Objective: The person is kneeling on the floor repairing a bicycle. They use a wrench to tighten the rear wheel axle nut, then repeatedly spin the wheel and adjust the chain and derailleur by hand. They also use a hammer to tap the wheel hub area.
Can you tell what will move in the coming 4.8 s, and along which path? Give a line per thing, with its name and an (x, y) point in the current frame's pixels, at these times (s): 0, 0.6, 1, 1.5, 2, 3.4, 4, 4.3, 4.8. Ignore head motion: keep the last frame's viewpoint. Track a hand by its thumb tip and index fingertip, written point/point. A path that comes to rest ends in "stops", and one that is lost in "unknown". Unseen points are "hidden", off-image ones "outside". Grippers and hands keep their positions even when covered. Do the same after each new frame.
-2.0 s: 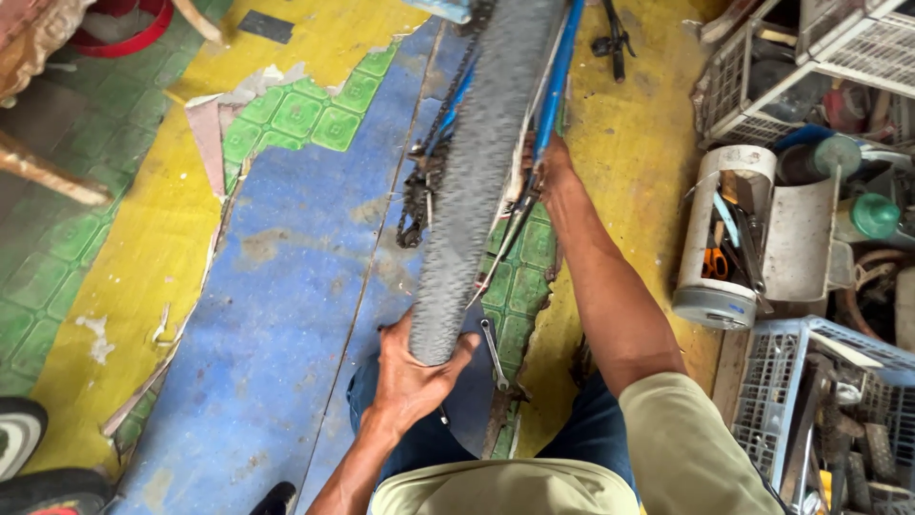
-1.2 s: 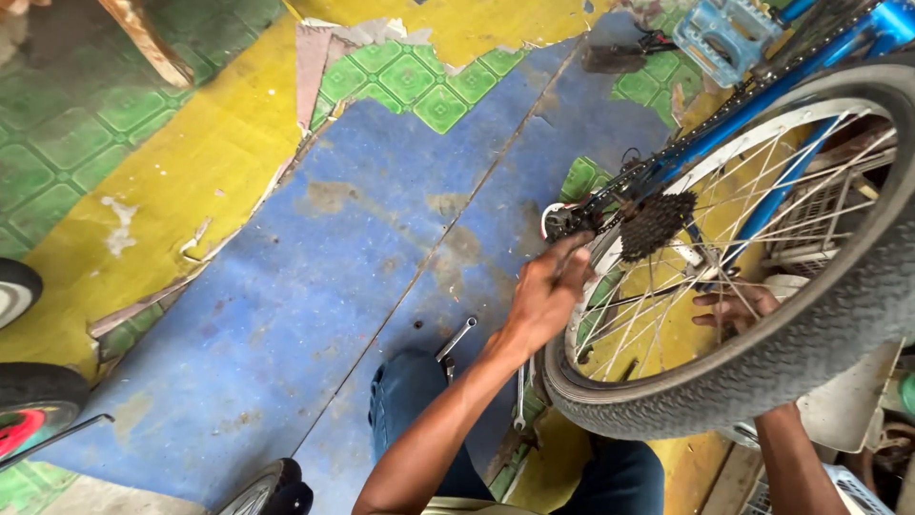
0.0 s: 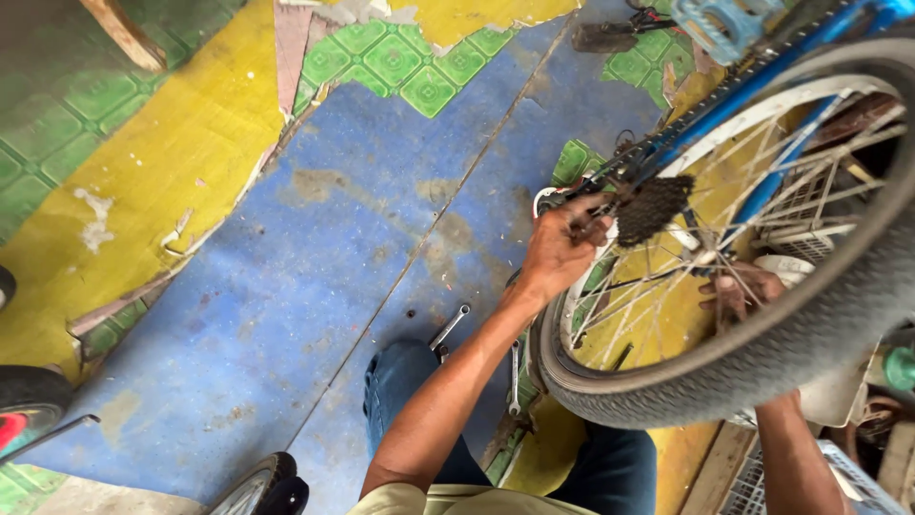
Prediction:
blue bicycle's rear wheel with knobby tire: (722, 243) (892, 280) (863, 301) hidden hidden (639, 201) (639, 211) stops
claw hammer with dark handle: outside outside outside outside outside (876, 380) (873, 364) (881, 356) (874, 367)
left hand: (603, 229)/(607, 207) (725, 301)/(713, 231) (766, 349)/(747, 274) unknown
right hand: (723, 279)/(719, 273) (701, 321)/(708, 298) (696, 370)/(701, 349) (747, 486)/(751, 468) outside (769, 346)/(734, 321) (768, 339)/(731, 312) (774, 335)/(739, 308) (763, 338)/(732, 312)

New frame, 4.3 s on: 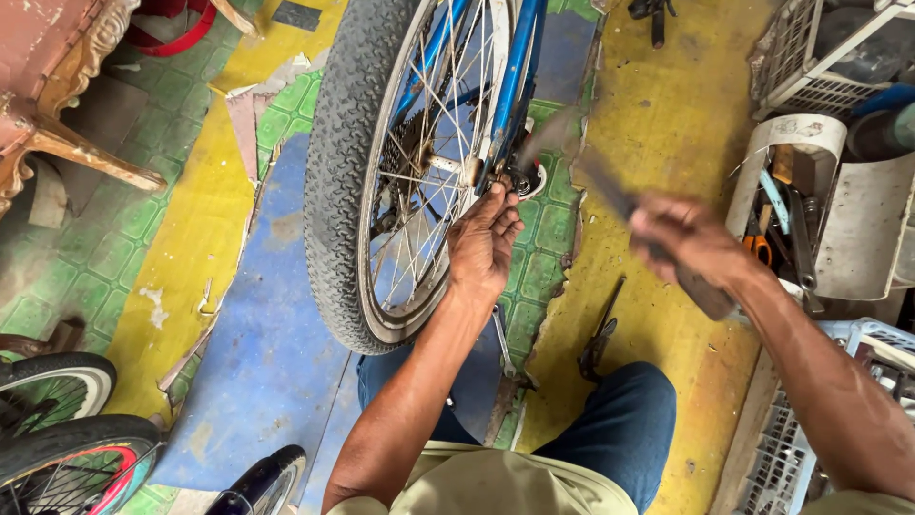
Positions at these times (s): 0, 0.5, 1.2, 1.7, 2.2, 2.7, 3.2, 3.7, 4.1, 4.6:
blue bicycle's rear wheel with knobby tire: (407, 157) (411, 155) (415, 154) (415, 154) (419, 162) (423, 157) (442, 137) (432, 145) (435, 147) (436, 163)
claw hammer with dark handle: (622, 203) (621, 217) (731, 291) (763, 360) (802, 442) outside stops
left hand: (496, 192)/(503, 187) (497, 192)/(504, 189) (516, 215)/(521, 208) (443, 347)/(446, 316) (369, 258)/(328, 206) (380, 259)/(338, 203) (384, 259)/(334, 205) (377, 250)/(326, 197) (380, 231)/(331, 175) (375, 187)/(345, 120)
right hand: (636, 216)/(613, 201) (633, 223)/(613, 208) (718, 303)/(722, 280) (854, 470)/(875, 459) (867, 475)/(872, 455) (552, 207)/(551, 195) (521, 170)/(528, 171) (520, 168)/(525, 166) (522, 173)/(524, 165) (525, 194)/(532, 188)

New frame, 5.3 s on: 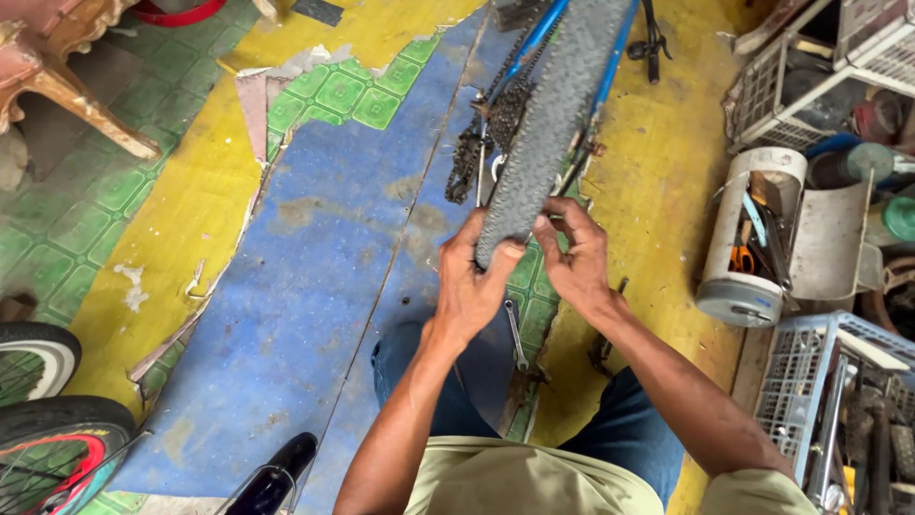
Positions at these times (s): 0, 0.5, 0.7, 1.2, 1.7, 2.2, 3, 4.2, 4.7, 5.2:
blue bicycle's rear wheel with knobby tire: (550, 114) (537, 142) (536, 137) (522, 124) (521, 128) (516, 127) (542, 105) (552, 141) (542, 139) (576, 150)
left hand: (519, 239)/(509, 219) (483, 247)/(491, 216) (515, 255)/(499, 223) (516, 252)/(497, 210) (515, 243)/(499, 200) (524, 247)/(500, 200) (535, 240)/(492, 204) (528, 275)/(520, 249) (513, 276)/(503, 247) (535, 288)/(528, 258)
right hand: (541, 220)/(540, 207) (513, 278)/(510, 271) (497, 285)/(490, 281) (503, 257)/(471, 254) (499, 261)/(477, 250) (497, 264)/(478, 258) (621, 27)/(608, 41) outside/(630, 31) unknown

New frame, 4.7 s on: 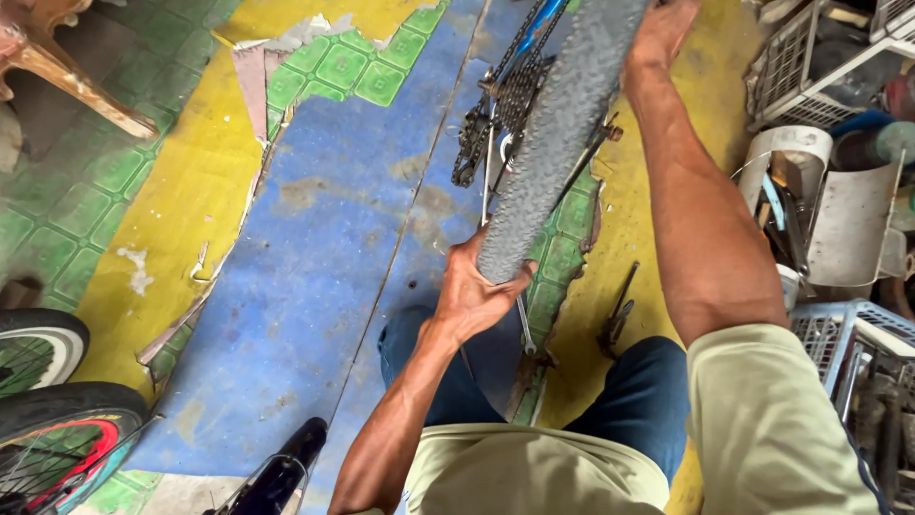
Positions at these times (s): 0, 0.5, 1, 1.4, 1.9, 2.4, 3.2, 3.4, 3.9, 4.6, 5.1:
blue bicycle's rear wheel with knobby tire: (562, 122) (595, 132) (601, 123) (610, 120) (622, 111) (642, 114) (646, 117) (647, 119) (644, 119) (651, 123) (645, 115)
left hand: (527, 268)/(517, 237) (550, 280)/(543, 248) (534, 290)/(528, 234) (451, 254)/(478, 244) (507, 250)/(507, 258) (518, 224)/(519, 216) (521, 226)/(523, 222) (521, 229)/(524, 226) (517, 224)/(520, 221) (505, 227)/(506, 228) (501, 225)/(501, 224)

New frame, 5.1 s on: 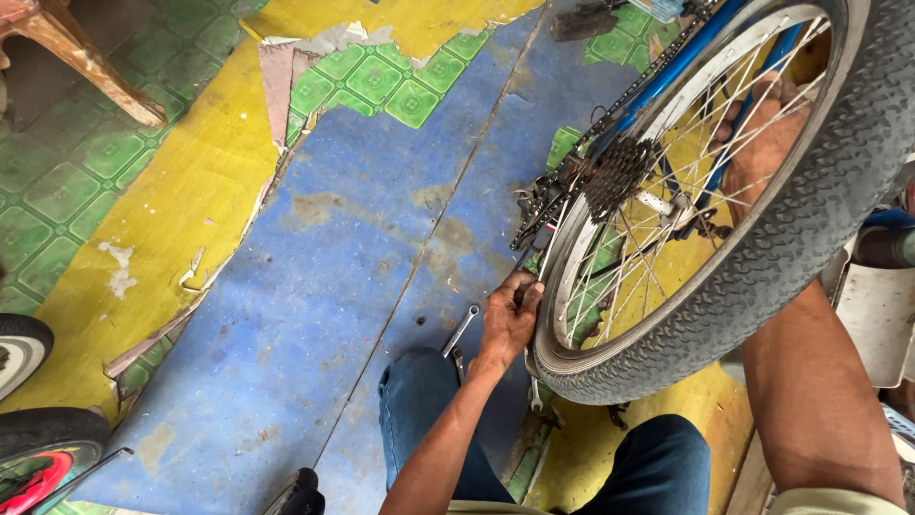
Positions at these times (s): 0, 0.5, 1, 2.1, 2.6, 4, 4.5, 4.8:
blue bicycle's rear wheel with knobby tire: (711, 203) (708, 204) (692, 199) (671, 221) (655, 237) (654, 195) (633, 176) (613, 167)
left hand: (534, 285)/(534, 283) (539, 289)/(536, 286) (667, 410)/(629, 307) (615, 390)/(619, 326) (635, 401)/(620, 333) (611, 369)/(603, 307) (599, 369)/(591, 316) (570, 365)/(553, 341)
right hand: (766, 100)/(746, 103) (765, 100)/(744, 105) (741, 90)/(726, 95) (730, 105)/(711, 113) (716, 106)/(697, 117) (715, 55)/(689, 73) (740, 35)/(723, 56) (744, 32)/(730, 45)

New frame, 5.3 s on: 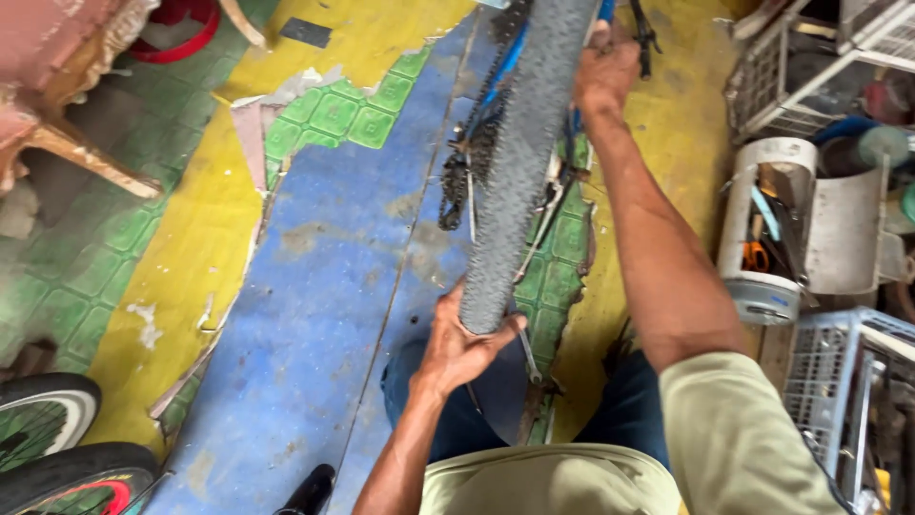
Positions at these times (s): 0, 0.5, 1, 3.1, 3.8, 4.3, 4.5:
blue bicycle's rear wheel with knobby tire: (525, 143) (536, 174) (548, 176) (510, 173) (501, 163) stops
left hand: (518, 321)/(503, 289) (508, 340)/(495, 295) (510, 330)/(499, 279) (518, 310)/(495, 274) (502, 293)/(481, 287) (494, 292)/(476, 289) (491, 293)/(474, 287)
right hand: (602, 11)/(601, 18) (606, 36)/(592, 38) (629, 28)/(602, 26) (612, 47)/(607, 62) (550, 185)/(575, 164) (557, 202)/(566, 178) (547, 225)/(546, 206)

